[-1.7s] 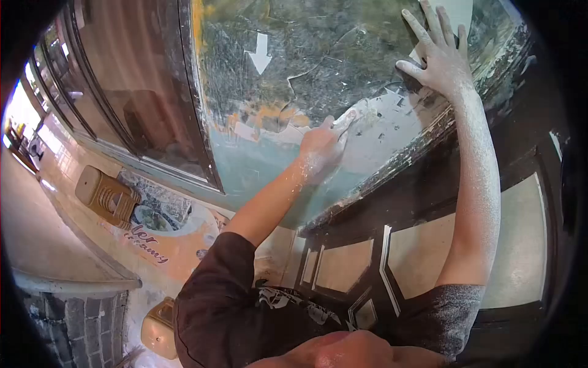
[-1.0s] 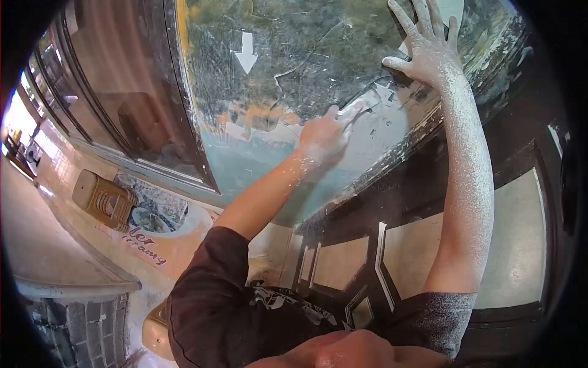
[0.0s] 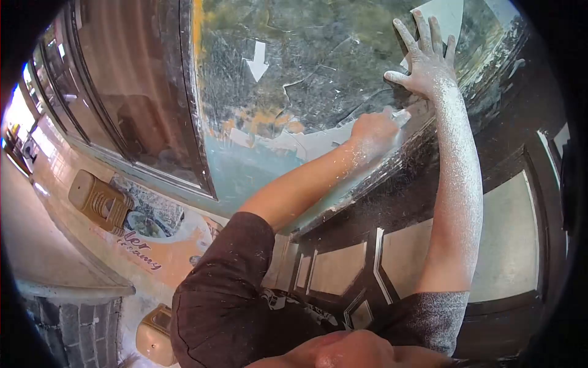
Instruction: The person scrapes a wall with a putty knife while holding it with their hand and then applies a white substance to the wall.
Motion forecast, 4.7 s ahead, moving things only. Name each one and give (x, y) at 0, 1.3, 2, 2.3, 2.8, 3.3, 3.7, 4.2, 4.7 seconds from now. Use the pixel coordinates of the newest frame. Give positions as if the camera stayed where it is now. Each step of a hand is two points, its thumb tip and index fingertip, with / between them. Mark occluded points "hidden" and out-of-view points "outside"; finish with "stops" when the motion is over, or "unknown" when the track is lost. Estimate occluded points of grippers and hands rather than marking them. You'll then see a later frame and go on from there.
metal putty knife: (398, 119) (374, 159) (371, 140) (360, 137) (368, 139) (373, 137) (379, 133) (395, 128) (408, 116)
left hand: (393, 133)/(398, 122) (339, 67)/(361, 37) (338, 67)/(357, 38) stops
right hand: (398, 78)/(396, 26) (360, 169)/(381, 158) (353, 148)/(368, 139) (345, 143)/(364, 134) (347, 146)/(366, 137) (358, 144)/(377, 132) (364, 140)/(381, 130) (378, 139)/(393, 128) (391, 126)/(406, 115)

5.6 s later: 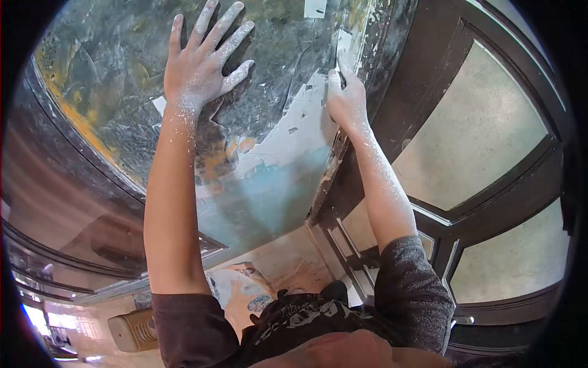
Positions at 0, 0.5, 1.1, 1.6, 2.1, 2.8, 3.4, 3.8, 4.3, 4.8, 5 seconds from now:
metal putty knife: (342, 55) (343, 55) (347, 58) (342, 94) (344, 88) (347, 89) (346, 88) (344, 89) (349, 75) (351, 69) (350, 67)
right hand: (332, 72)/(338, 53) (332, 73)/(340, 56) (338, 73)/(347, 54) (339, 111)/(344, 92) (338, 104)/(342, 90) (343, 101)/(348, 88) (342, 100)/(346, 85) (341, 101)/(345, 85) (344, 90)/(348, 76) (348, 81)/(353, 67) (345, 80)/(350, 66)

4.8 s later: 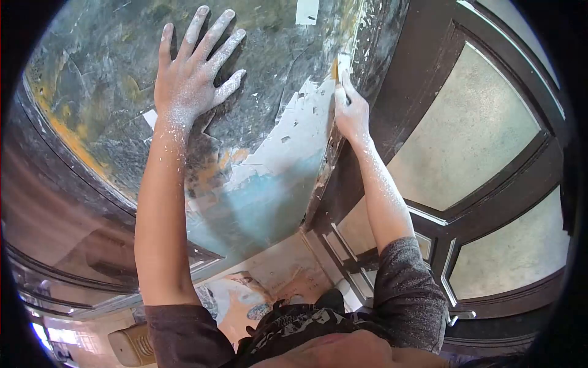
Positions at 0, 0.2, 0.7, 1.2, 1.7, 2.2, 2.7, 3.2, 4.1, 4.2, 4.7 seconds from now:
metal putty knife: (343, 75) (342, 74) (343, 70) (341, 78) (336, 91) (336, 84) (339, 80) (339, 94) (322, 125) (322, 125) (330, 105)
right hand: (340, 87)/(344, 73) (337, 87)/(342, 72) (337, 82)/(342, 68) (334, 92)/(339, 78) (330, 103)/(335, 88) (332, 98)/(337, 81) (332, 91)/(340, 74) (333, 105)/(340, 88) (316, 138)/(321, 125) (316, 140)/(320, 129) (324, 121)/(328, 108)

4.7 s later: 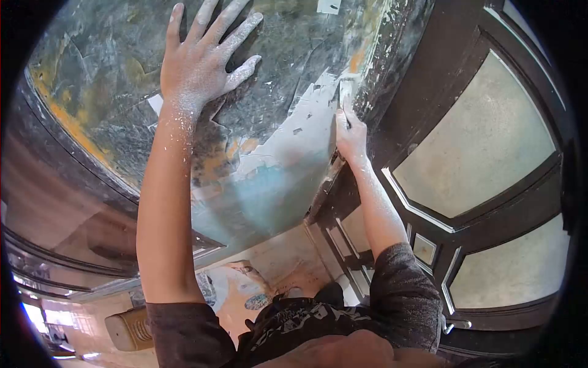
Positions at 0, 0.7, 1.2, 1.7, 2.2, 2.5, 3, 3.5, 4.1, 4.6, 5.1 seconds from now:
metal putty knife: (345, 99) (338, 110) (337, 97) (333, 94) (336, 113) (336, 116) (335, 118) (329, 112) (324, 112) (327, 119) (316, 111)
right hand: (338, 115)/(344, 102) (334, 124)/(339, 109) (333, 113)/(335, 96) (332, 110)/(332, 89) (334, 124)/(334, 107) (335, 129)/(334, 112) (335, 131)/(333, 115) (328, 126)/(325, 108) (325, 127)/(322, 109) (328, 134)/(325, 118) (319, 126)/(312, 108)

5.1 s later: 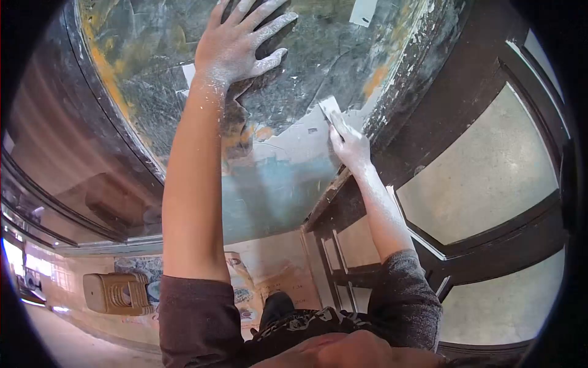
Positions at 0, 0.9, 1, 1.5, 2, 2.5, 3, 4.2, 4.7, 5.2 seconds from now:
metal putty knife: (334, 115) (318, 119) (328, 128) (327, 132) (322, 135) (319, 137) (319, 138) (358, 120) (371, 106) (359, 128)
right hand: (334, 130)/(331, 111) (324, 136)/(318, 118) (329, 141)/(324, 125) (330, 144)/(325, 129) (328, 148)/(322, 135) (322, 150)/(317, 136) (322, 152)/(319, 135) (349, 131)/(356, 117) (362, 115)/(371, 98) (351, 137)/(359, 121)

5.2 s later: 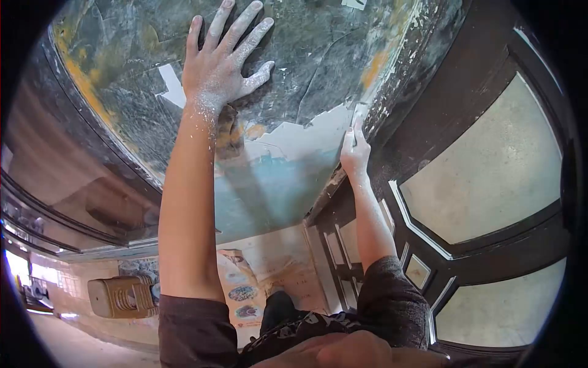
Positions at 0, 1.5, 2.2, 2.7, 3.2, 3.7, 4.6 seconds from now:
metal putty knife: (358, 121) (350, 121) (348, 124) (338, 138) (336, 112) (328, 130) (326, 146)
right hand: (350, 131)/(358, 113) (344, 131)/(350, 114) (345, 136)/(347, 119) (334, 151)/(335, 136) (327, 129)/(326, 122) (326, 144)/(324, 132) (323, 158)/(323, 143)

